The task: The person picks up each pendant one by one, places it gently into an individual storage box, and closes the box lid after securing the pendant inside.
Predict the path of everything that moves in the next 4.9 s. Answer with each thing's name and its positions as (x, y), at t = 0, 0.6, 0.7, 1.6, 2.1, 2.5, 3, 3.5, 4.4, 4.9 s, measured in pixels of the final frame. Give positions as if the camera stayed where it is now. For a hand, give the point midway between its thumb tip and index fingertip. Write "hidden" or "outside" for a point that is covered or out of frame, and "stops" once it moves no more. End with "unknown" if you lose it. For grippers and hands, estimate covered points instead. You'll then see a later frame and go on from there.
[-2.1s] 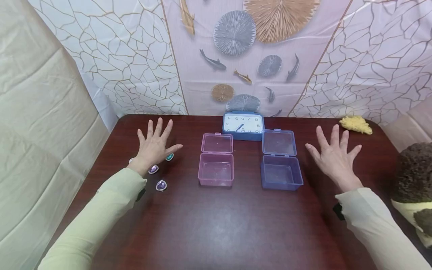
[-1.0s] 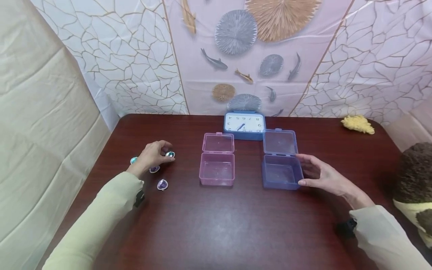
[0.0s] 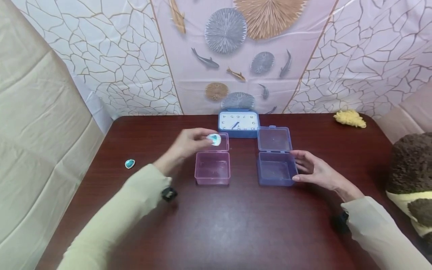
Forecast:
teal gem pendant: (214, 140) (285, 165) (288, 167) (287, 180) stops
teal gem pendant: (130, 164) (130, 164) (130, 164) (130, 164) (130, 164) (130, 164) (130, 164) (130, 164) (131, 162) (165, 137)
left hand: (218, 140) (287, 163) (290, 165) (287, 175) (286, 174) (291, 163) (183, 140) (133, 157) (136, 161) (170, 137)

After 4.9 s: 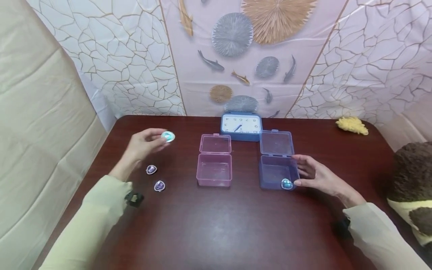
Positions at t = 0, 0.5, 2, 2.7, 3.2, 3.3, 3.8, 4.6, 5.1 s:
teal gem pendant: (168, 137) (280, 164) (286, 172) (285, 171) stops
left hand: (173, 137) (279, 162) (286, 166) (285, 167) (282, 151) (264, 145) (173, 148) (150, 163) (156, 166)
right hand: (296, 169) (296, 169) (296, 169) (297, 169) (300, 167) (300, 162) (239, 166) (229, 166) (229, 166)

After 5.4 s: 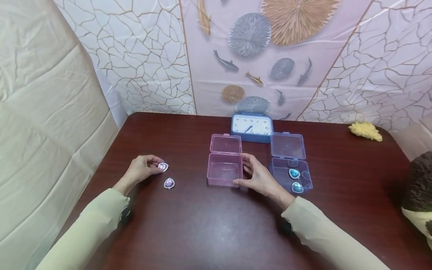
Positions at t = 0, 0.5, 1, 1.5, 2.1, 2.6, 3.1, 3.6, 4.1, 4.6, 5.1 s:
purple gem pendant: (163, 167) (198, 153) (235, 172) (234, 177) (234, 181) stops
purple gem pendant: (169, 183) (169, 183) (169, 183) (169, 183) (169, 183) (169, 183) (169, 183) (170, 182) (209, 156) (232, 163) (235, 168)
left hand: (168, 166) (201, 154) (237, 169) (237, 175) (236, 177) (217, 164) (175, 179) (176, 182) (211, 156) (234, 161) (238, 166)

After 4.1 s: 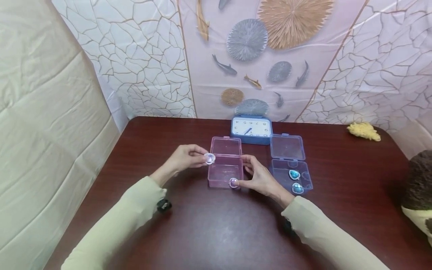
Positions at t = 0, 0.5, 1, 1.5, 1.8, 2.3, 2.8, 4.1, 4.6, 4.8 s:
purple gem pendant: (209, 158) (232, 164) (235, 169) stops
left hand: (211, 158) (234, 163) (238, 168) (237, 167) (237, 167) (236, 166) (213, 143) (215, 148) (214, 159) (214, 161)

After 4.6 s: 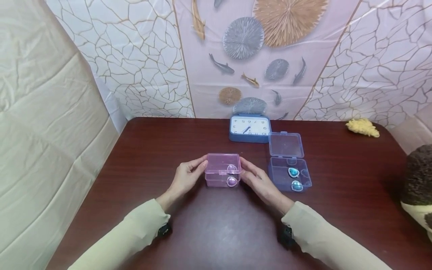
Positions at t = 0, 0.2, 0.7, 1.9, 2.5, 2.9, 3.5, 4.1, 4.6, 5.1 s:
left hand: (212, 159) (213, 161) (213, 163) (217, 151) (258, 146) (266, 140) (275, 136) (283, 143) (282, 158) (279, 167)
right hand: (243, 163) (244, 161) (242, 164) (261, 155) (310, 169) (306, 172) stops

